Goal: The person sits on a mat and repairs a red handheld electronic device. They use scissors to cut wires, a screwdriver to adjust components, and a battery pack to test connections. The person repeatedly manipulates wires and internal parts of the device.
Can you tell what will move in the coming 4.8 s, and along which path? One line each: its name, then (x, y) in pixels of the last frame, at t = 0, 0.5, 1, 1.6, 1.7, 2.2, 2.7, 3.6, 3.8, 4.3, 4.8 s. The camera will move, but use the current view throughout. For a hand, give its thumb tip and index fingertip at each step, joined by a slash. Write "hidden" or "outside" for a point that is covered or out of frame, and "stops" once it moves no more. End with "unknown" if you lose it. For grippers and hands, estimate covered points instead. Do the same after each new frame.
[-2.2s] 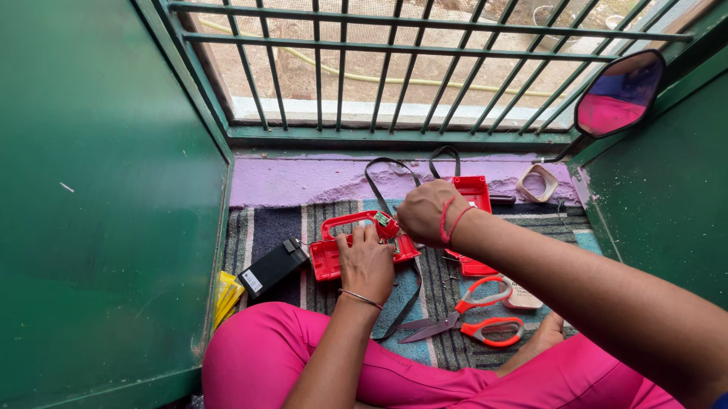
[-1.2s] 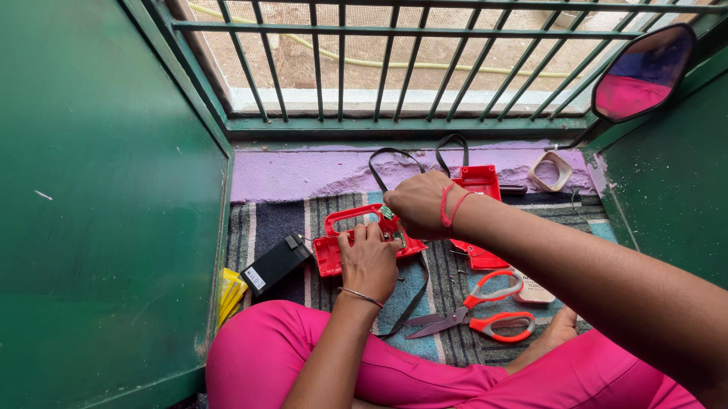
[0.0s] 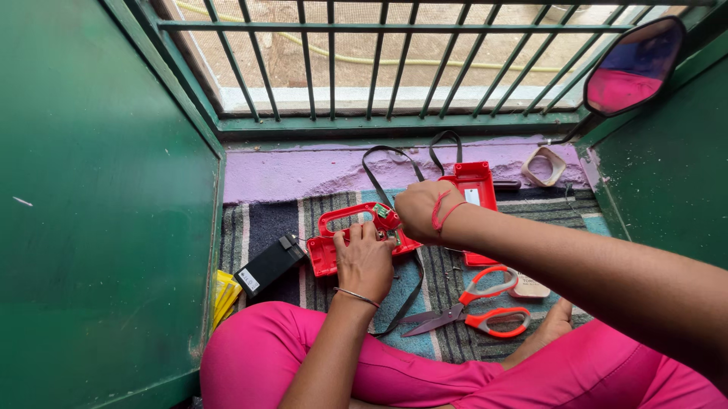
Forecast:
screwdriver with translucent green handle: hidden hidden hidden (537, 215) (542, 209) (528, 213) (484, 225) (443, 235) (442, 236) stops
left hand: (386, 250)/(394, 244) (390, 245)/(388, 246) (383, 248)/(393, 242) (377, 251)/(392, 240) (375, 250)/(391, 238) (418, 254)/(418, 246) (449, 274)/(449, 273) (395, 237)/(396, 228) (394, 235)/(397, 229) (397, 235)/(407, 216) (398, 235)/(410, 214)
right hand: (405, 223)/(413, 215) (391, 228)/(393, 217) (398, 220)/(405, 212) (538, 216)/(550, 219) (544, 217)/(553, 223) (518, 228)/(530, 230) (490, 239)/(496, 228) (446, 241)/(445, 234) (444, 241)/(442, 234) stops

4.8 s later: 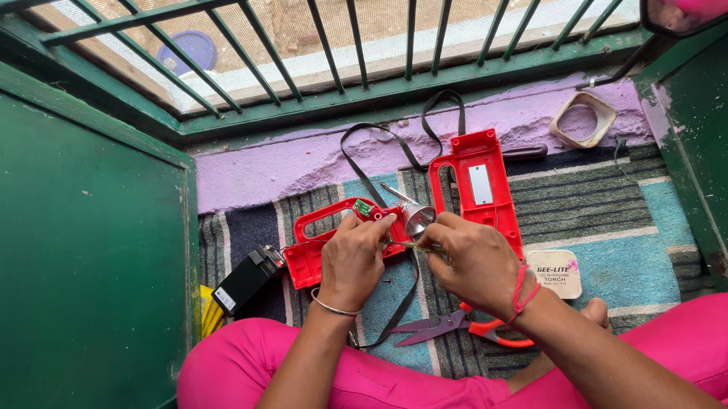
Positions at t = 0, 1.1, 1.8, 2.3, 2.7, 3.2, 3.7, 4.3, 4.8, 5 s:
screwdriver with translucent green handle: (425, 248) (425, 249) (427, 246) (427, 245) (426, 247) (426, 248) (418, 246) (410, 246) (416, 243) (416, 245)
left hand: (381, 242)/(394, 216) (372, 248)/(379, 224) (370, 250)/(380, 223) (374, 247)/(384, 224) (370, 258)/(386, 223) (368, 258)/(384, 223) (370, 258)/(384, 223) (370, 260)/(385, 221) (379, 255)/(389, 217) (367, 256)/(372, 224)

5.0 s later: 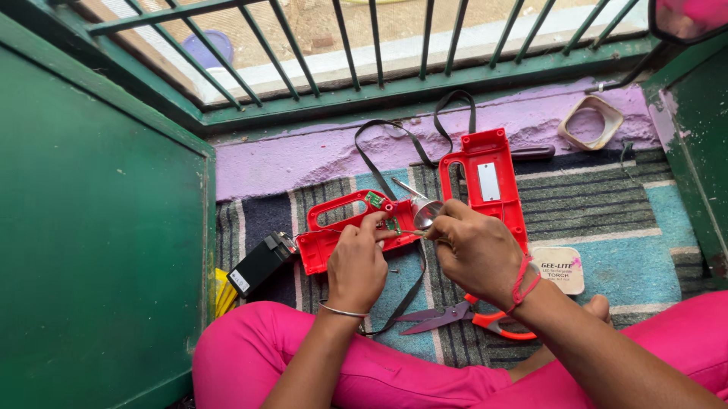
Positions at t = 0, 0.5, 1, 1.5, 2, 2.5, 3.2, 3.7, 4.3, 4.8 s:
screwdriver with translucent green handle: (425, 234) (417, 231) (411, 234) (408, 233) (404, 234) (401, 235) (401, 234) (396, 233) hidden hidden
left hand: (376, 245)/(382, 215) (370, 240)/(373, 216) (385, 254)/(348, 198) stops
right hand: (440, 240)/(433, 238) (430, 236)/(424, 238) (429, 239)/(421, 240) (428, 235)/(416, 236) (407, 232)/(400, 218) (411, 244)/(415, 218) (409, 232)/(415, 224) (402, 232)/(413, 223) (414, 235)/(398, 228) (413, 232)/(408, 225)

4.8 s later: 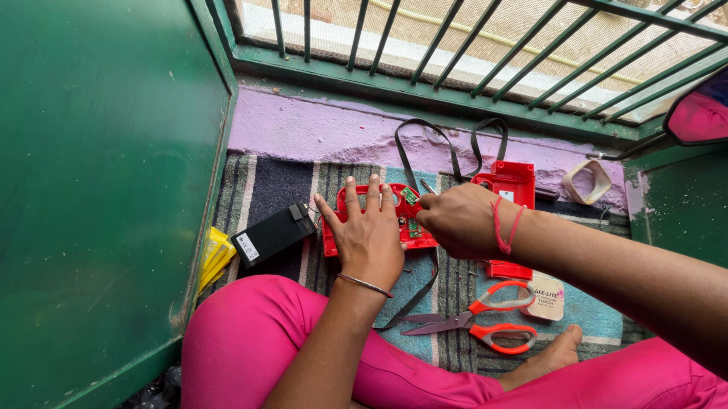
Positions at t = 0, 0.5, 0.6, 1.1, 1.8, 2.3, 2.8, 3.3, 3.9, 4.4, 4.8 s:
screwdriver with translucent green handle: hidden hidden hidden hidden hidden hidden hidden hidden hidden (547, 212) (545, 239)
left hand: (401, 244)/(383, 186) (393, 236)/(385, 185) (394, 241)/(385, 188) (393, 238)/(384, 185) (400, 253)/(386, 185) (400, 255)/(384, 186) (401, 253)/(386, 187) (404, 258)/(387, 185) (404, 253)/(387, 187) (289, 260)/(264, 206) (274, 237)/(272, 202)
right hand: (442, 232)/(437, 224) (445, 234)/(436, 211) (443, 231)/(435, 220) (434, 226)/(437, 219) (454, 231)/(452, 217) (440, 234)/(444, 226) (445, 238)/(446, 228) (444, 233)/(436, 218) (412, 249)/(424, 234) (552, 231)/(558, 215) (550, 237)/(568, 225)

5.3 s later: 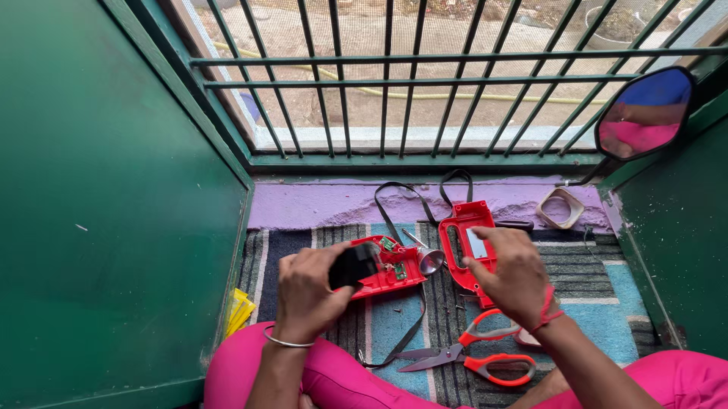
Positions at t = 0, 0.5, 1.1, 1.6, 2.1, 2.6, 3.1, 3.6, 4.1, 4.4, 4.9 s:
red torch casing half with circuit boards: (373, 270) (373, 270) (373, 270) (373, 270) (373, 270) (380, 272) (380, 277) (372, 298) (370, 308) stops
black battery pack: (349, 267) (363, 271) (361, 256) (315, 241) (299, 268) stops
left hand: (348, 285)/(348, 245) (361, 288)/(364, 250) (372, 278)/(356, 238) (328, 256)/(311, 224) (305, 284)/(294, 253) (409, 294)/(377, 223) (389, 295)/(386, 227) (375, 306)/(390, 249) (379, 328)/(396, 256) stops
right hand: (469, 260)/(477, 229) (448, 267)/(449, 237) (446, 260)/(449, 234) (438, 278)/(438, 264) (429, 264)/(428, 237) (427, 271)/(424, 243) (431, 267)/(428, 238) (419, 279)/(416, 264) stops

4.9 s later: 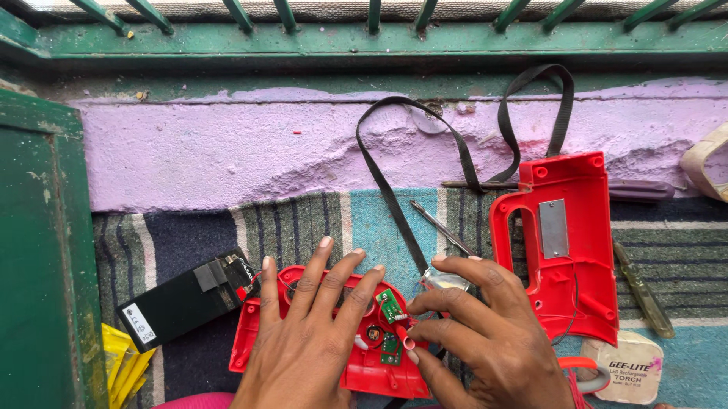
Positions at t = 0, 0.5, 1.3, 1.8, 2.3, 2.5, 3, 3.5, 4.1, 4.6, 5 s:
red torch casing half with circuit boards: (332, 335) (334, 335) (328, 347) (323, 348) (325, 341) (329, 343) (322, 338) (327, 338) (339, 346) (324, 353) (340, 348)
screwdriver with translucent green handle: (643, 291) (643, 291) (643, 291) (643, 291) (643, 291) (643, 291) (643, 291) (632, 283) (621, 276) outside outside
silver torch reflector: (446, 282) (444, 282) (407, 316) (452, 347) hidden hidden hidden hidden (453, 303) stops
left hand: (342, 383)/(375, 269) (348, 388)/(377, 264) outside/(369, 278) outside/(353, 292) (354, 372)/(365, 294) (352, 373)/(364, 295) (353, 347)/(362, 289) (359, 348)/(364, 284) outside/(377, 282) outside/(359, 276) outside/(357, 282)
right hand: (414, 353)/(416, 335) (414, 353)/(416, 334) (389, 361)/(396, 344) (396, 316)/(437, 313) (406, 313)/(441, 336) (423, 324)/(449, 316) (398, 316)/(429, 353) (410, 343)/(431, 330) (610, 295)/(638, 285) outside outside

